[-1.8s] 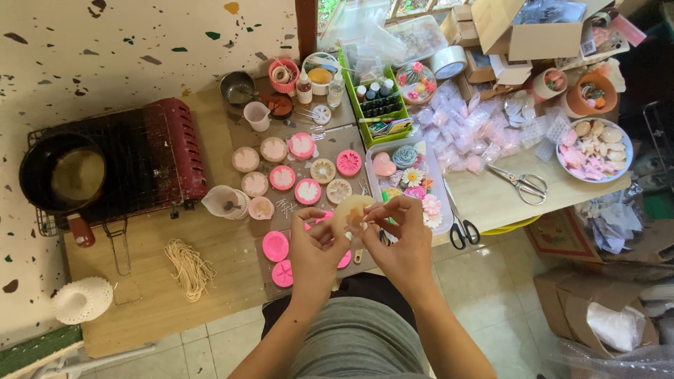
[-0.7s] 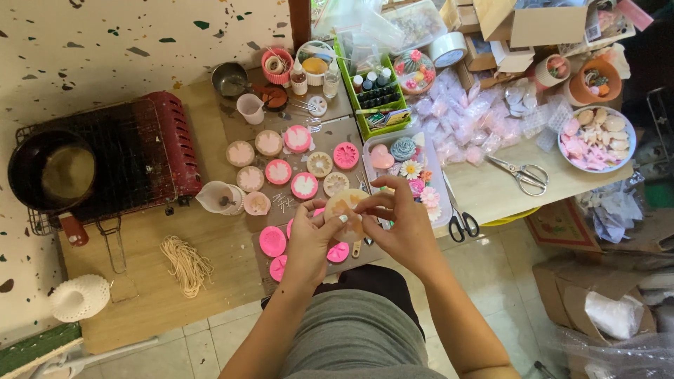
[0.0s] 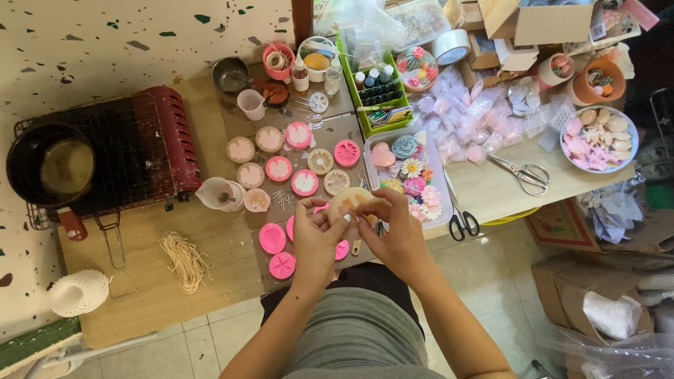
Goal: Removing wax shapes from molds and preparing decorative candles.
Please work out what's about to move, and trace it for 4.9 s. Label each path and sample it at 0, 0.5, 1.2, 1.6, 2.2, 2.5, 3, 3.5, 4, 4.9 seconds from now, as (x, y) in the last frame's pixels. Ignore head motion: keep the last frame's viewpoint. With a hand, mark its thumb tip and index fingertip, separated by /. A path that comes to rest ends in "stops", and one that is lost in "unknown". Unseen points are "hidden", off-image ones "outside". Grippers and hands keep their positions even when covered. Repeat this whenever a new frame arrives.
beige round silicone mold: (352, 207) (353, 208) (353, 207) (353, 206) (353, 207) (352, 206) (350, 207) (348, 207) (335, 203) (285, 238)
left hand: (346, 217)/(326, 202) (346, 218)/(326, 205) (348, 217)/(330, 207) (346, 220)/(324, 208) (349, 222)/(327, 209) (349, 222)/(325, 209) (344, 215)/(328, 202) (349, 210)/(330, 196) (337, 206)/(318, 191) (280, 238)/(263, 230)
right hand: (360, 220)/(378, 193) (364, 220)/(385, 193) (360, 222)/(381, 190) (360, 222)/(381, 196) (359, 221)/(381, 201) (358, 218)/(379, 199) (366, 215)/(387, 192) (363, 213)/(374, 192) (350, 204)/(362, 183) (369, 195)/(371, 196)

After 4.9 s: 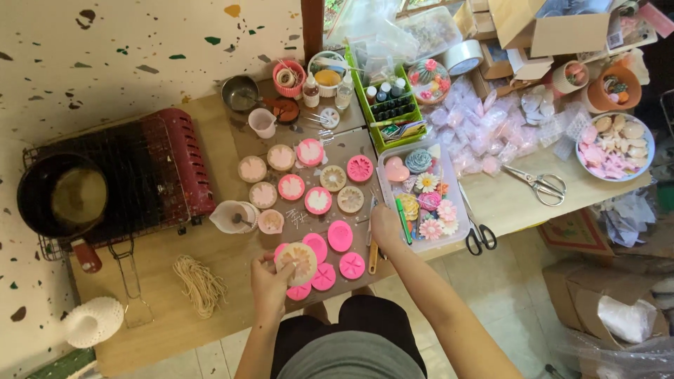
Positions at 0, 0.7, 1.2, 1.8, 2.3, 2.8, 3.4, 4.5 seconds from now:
beige round silicone mold: (297, 263) (308, 250) (413, 269) (447, 272) (447, 277) (440, 283) (430, 261) (367, 239)
long wooden skewer: hidden (436, 217) (627, 339) (571, 251) (563, 245) (562, 267) (551, 276) hidden
left hand: (292, 264)/(274, 255) (303, 250)/(283, 238) (399, 257)/(378, 205) (424, 254)/(410, 204) (425, 261)/(408, 209) (421, 266)/(399, 212) (410, 249)/(390, 208) (356, 237)/(333, 221)
right hand: (380, 212)/(381, 212) (400, 211)/(416, 191) (549, 316)/(506, 298) (478, 259)/(497, 250) (484, 252)/(496, 247) (466, 263)/(483, 256) (509, 270)/(518, 266) (377, 230)/(381, 227)

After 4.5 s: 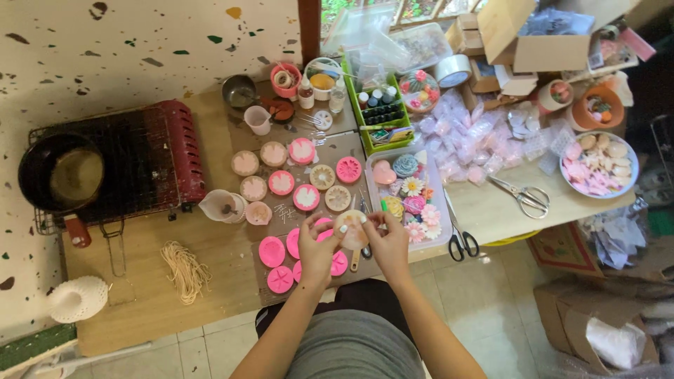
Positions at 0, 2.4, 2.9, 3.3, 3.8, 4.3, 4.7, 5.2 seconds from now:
beige round silicone mold: (352, 228) (325, 138) stops
pink round mold filled with wax: (302, 151) (289, 145) (296, 130) (289, 139) stops
white plastic measuring jug: (222, 205) (222, 205) (222, 205) (222, 205) (222, 205) (222, 205) (221, 208) (206, 220)
metal spoon: (232, 210) (232, 210) (232, 210) (232, 210) (232, 210) (274, 200) (250, 212) (202, 224)
right hand: (363, 223)/(367, 221) (297, 166)/(294, 135) (295, 151)/(305, 121) (329, 144)/(329, 146) (347, 216)/(353, 204) (270, 197)/(274, 197) (257, 206)/(256, 208) (189, 249)/(181, 226)

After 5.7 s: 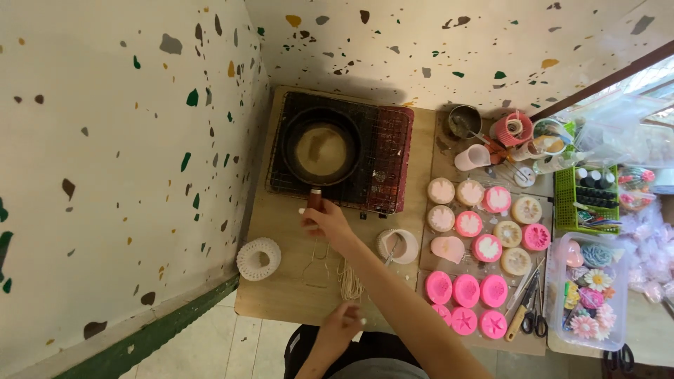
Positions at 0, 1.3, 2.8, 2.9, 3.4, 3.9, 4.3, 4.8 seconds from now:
black saucepan with red handle: (321, 146) (438, 221) (464, 239) (465, 239) (464, 239) (461, 240) (459, 243) (490, 253)
left hand: (362, 322)/(359, 309) (345, 329)/(343, 321) (349, 325)/(349, 316) stops
right hand: (302, 210)/(306, 208) (423, 281)/(428, 287) (447, 293)/(452, 298) (447, 292)/(452, 298) (447, 293)/(453, 300) (447, 293)/(453, 298) (443, 297)/(447, 301) (467, 313)/(470, 318)

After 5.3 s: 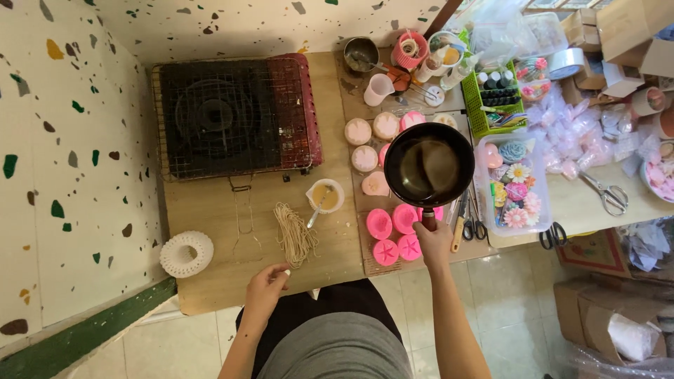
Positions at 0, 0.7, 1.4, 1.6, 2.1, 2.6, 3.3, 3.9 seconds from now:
black saucepan with red handle: (429, 164) (423, 171) (426, 171) (427, 171) (434, 165) (434, 166) (430, 164) (291, 122)
left hand: (286, 273)/(288, 266) (287, 273)/(288, 268) (286, 275)/(288, 269) (286, 275)/(287, 268) (286, 276)/(288, 271) (284, 277)/(285, 271) (280, 277)/(281, 272) (278, 292)/(280, 288)
right hand: (416, 223)/(419, 227) (415, 224)/(420, 228) (417, 224)/(424, 225) (418, 224)/(424, 226) (418, 226)/(422, 231) (419, 223)/(423, 229) (417, 224)/(420, 227) (309, 183)/(319, 187)

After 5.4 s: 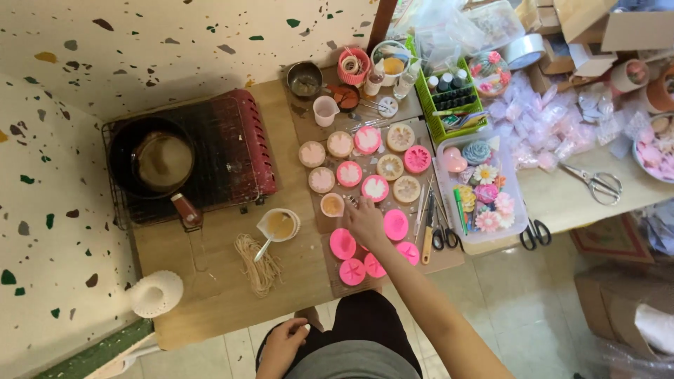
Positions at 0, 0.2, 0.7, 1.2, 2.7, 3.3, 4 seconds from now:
pink round mold filled with wax: (375, 187) (375, 187) (375, 187) (375, 187) (387, 204) (411, 246) (412, 240)
left hand: (305, 327)/(305, 322) (319, 329)/(319, 323) (326, 320)/(324, 314) (330, 317)/(328, 311) (367, 252)/(364, 243) (425, 255)/(414, 234) (430, 246)/(421, 228)
right hand: (347, 212)/(345, 197) (349, 213)/(347, 199) (361, 223)/(361, 210) (360, 220)/(357, 204) (381, 220)/(401, 195) (434, 240)/(431, 242) (434, 249)/(423, 237)

